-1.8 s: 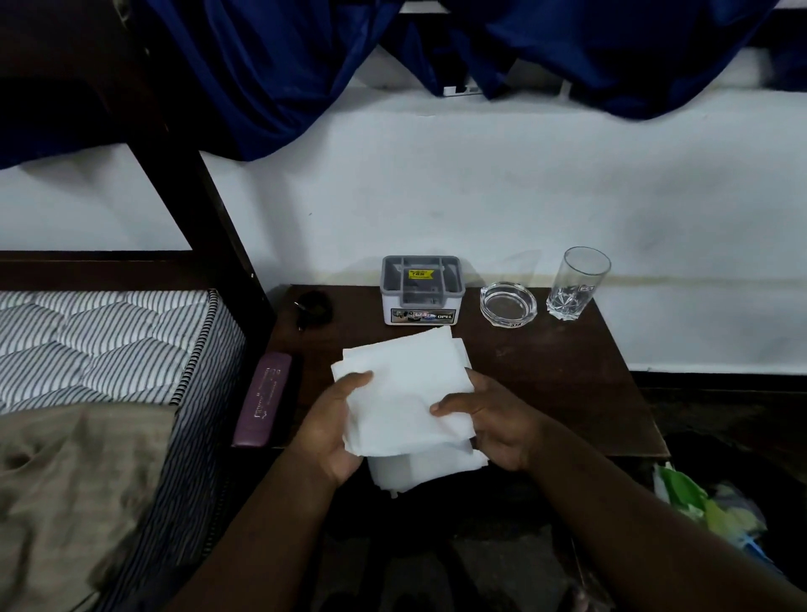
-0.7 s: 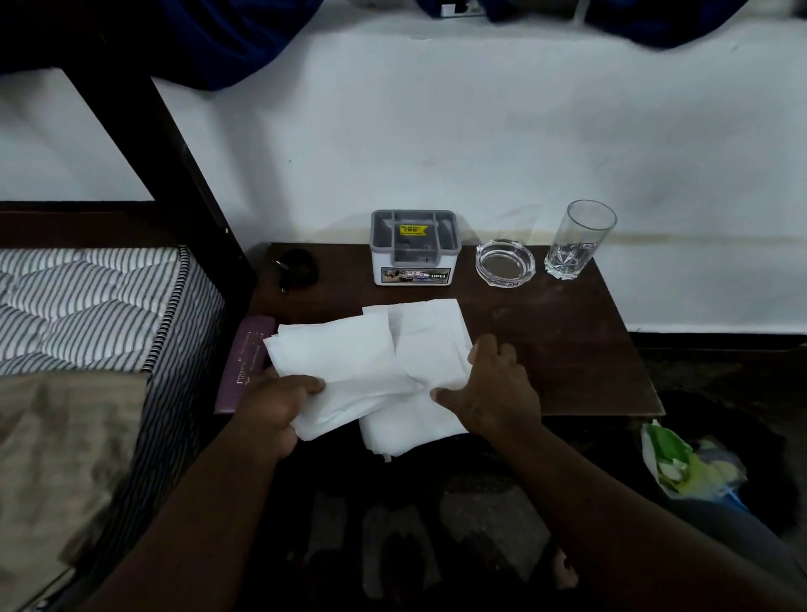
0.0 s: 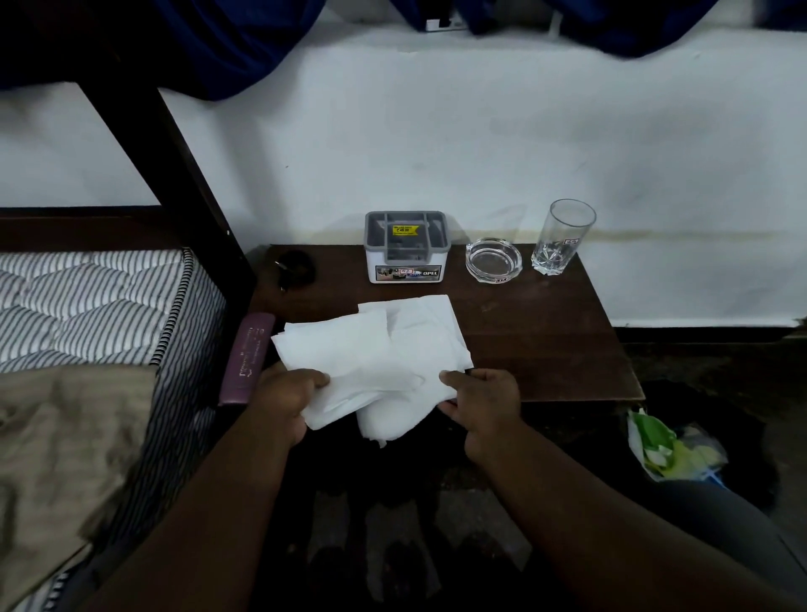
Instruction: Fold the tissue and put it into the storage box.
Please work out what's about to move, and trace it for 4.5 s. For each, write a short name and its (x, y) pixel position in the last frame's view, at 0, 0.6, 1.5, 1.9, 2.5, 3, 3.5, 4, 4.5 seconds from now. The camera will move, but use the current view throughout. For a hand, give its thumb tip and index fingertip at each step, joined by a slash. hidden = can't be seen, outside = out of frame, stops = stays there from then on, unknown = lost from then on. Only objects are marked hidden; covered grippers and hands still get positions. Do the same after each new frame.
stack of white tissues: (345, 366) (347, 350) (391, 344) (408, 348) (351, 375) (335, 374) (329, 368) stops
white tissue sheet: (414, 372) (443, 340) (411, 324) (416, 340) hidden hidden hidden hidden hidden
white tissue sheet: (419, 312) (419, 312) (419, 312) (419, 312) (419, 312) (419, 312) (416, 335) (415, 335) (416, 321)
left hand: (329, 381)/(323, 365) (339, 370)/(334, 352) (383, 359)/(390, 333) (384, 362)/(395, 336) (333, 391)/(333, 372) (320, 386)/(315, 372) (313, 383)/(309, 379) (313, 380)/(307, 368) (312, 375)/(305, 366)
right hand: (438, 377)/(458, 378) (478, 347)/(480, 342) (460, 332)/(464, 325) (452, 325)/(464, 323) (475, 314)/(470, 310) (425, 334)/(452, 319) (429, 334)/(453, 322) (440, 323)/(447, 320) (442, 312)/(451, 306)

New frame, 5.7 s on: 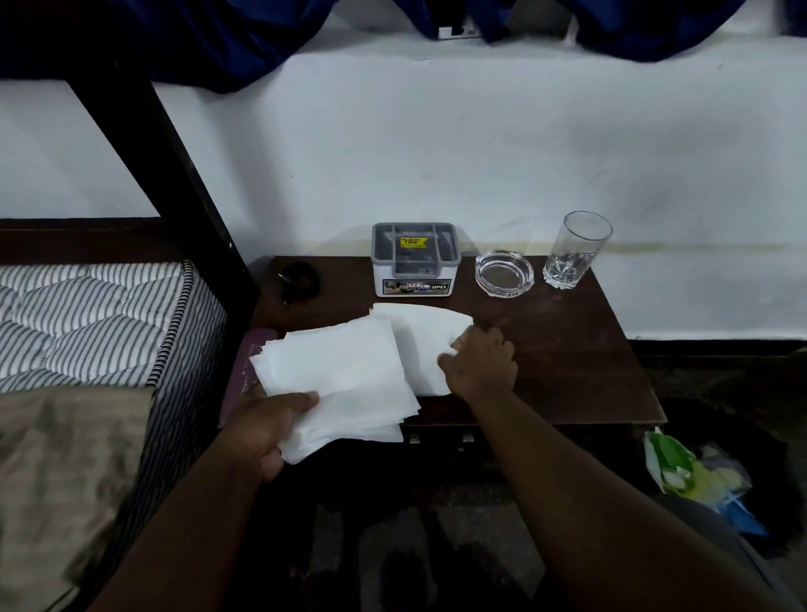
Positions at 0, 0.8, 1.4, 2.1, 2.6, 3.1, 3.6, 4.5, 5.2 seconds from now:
stack of white tissues: (337, 384) (383, 378) (418, 371) (435, 373) (451, 366) (454, 355) (465, 283) (473, 183) (455, 200)
white tissue sheet: (424, 344) (494, 274) (435, 355) hidden hidden hidden hidden hidden hidden
left hand: (322, 401)/(315, 386) (368, 395)/(364, 373) (409, 387)/(411, 356) (365, 325)/(409, 331) (397, 321)/(431, 344) (431, 361)/(421, 347) (447, 308)/(443, 293) (428, 270)/(418, 214) (451, 273)/(453, 224)
right hand: (444, 356)/(460, 343) (519, 283)/(531, 263) (464, 353)/(481, 327) (477, 366)/(466, 348) (459, 347)/(458, 348) (459, 348)/(453, 335) (479, 283)/(493, 294) (474, 191)/(492, 176) (449, 219)/(469, 195)

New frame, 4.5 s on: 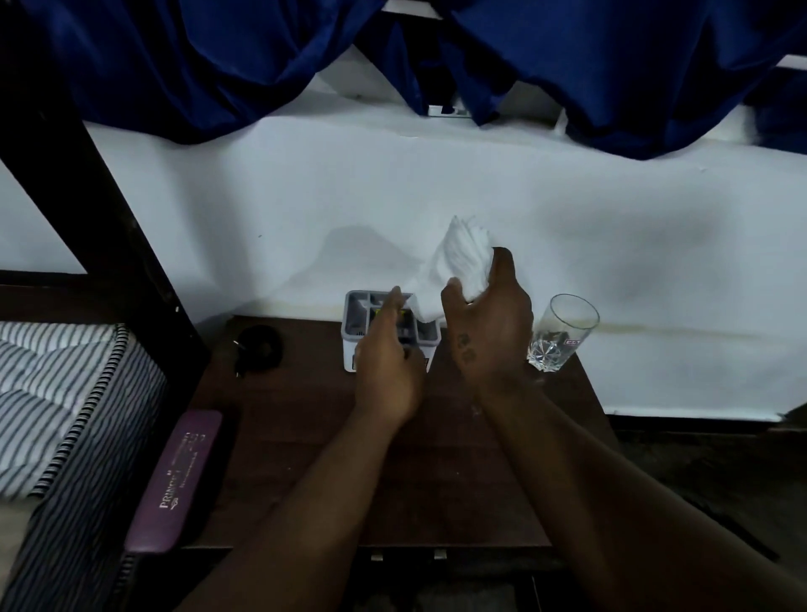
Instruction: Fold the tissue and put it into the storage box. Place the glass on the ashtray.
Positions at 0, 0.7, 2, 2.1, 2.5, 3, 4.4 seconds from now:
stack of white tissues: (459, 268) (438, 280) (435, 283) (437, 283) (434, 287) (441, 298) (441, 298)
left hand: (404, 353)/(397, 291) (430, 358)/(435, 304) (444, 347)/(441, 307) (442, 347)/(441, 311) (430, 348)/(438, 327) (425, 339)/(434, 307) (561, 343)/(565, 303)
right hand: (459, 278)/(480, 262) (431, 301)/(453, 275) (418, 289)/(416, 306) (426, 296)/(439, 300) (411, 303)/(431, 304) (446, 354)/(477, 297) (567, 338)/(596, 306)

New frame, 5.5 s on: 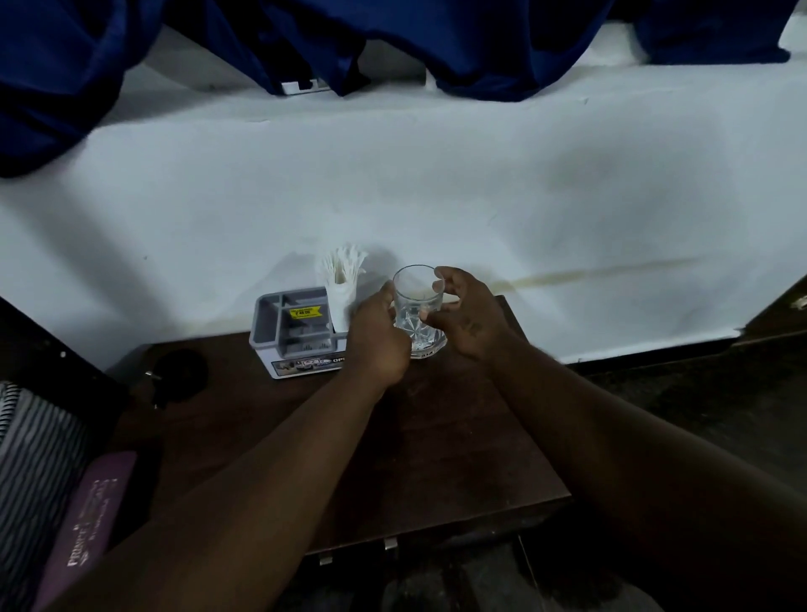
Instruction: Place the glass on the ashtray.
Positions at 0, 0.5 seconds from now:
left hand: (405, 332)/(402, 286) (403, 341)/(406, 303)
right hand: (420, 323)/(437, 278) (435, 314)/(461, 254)

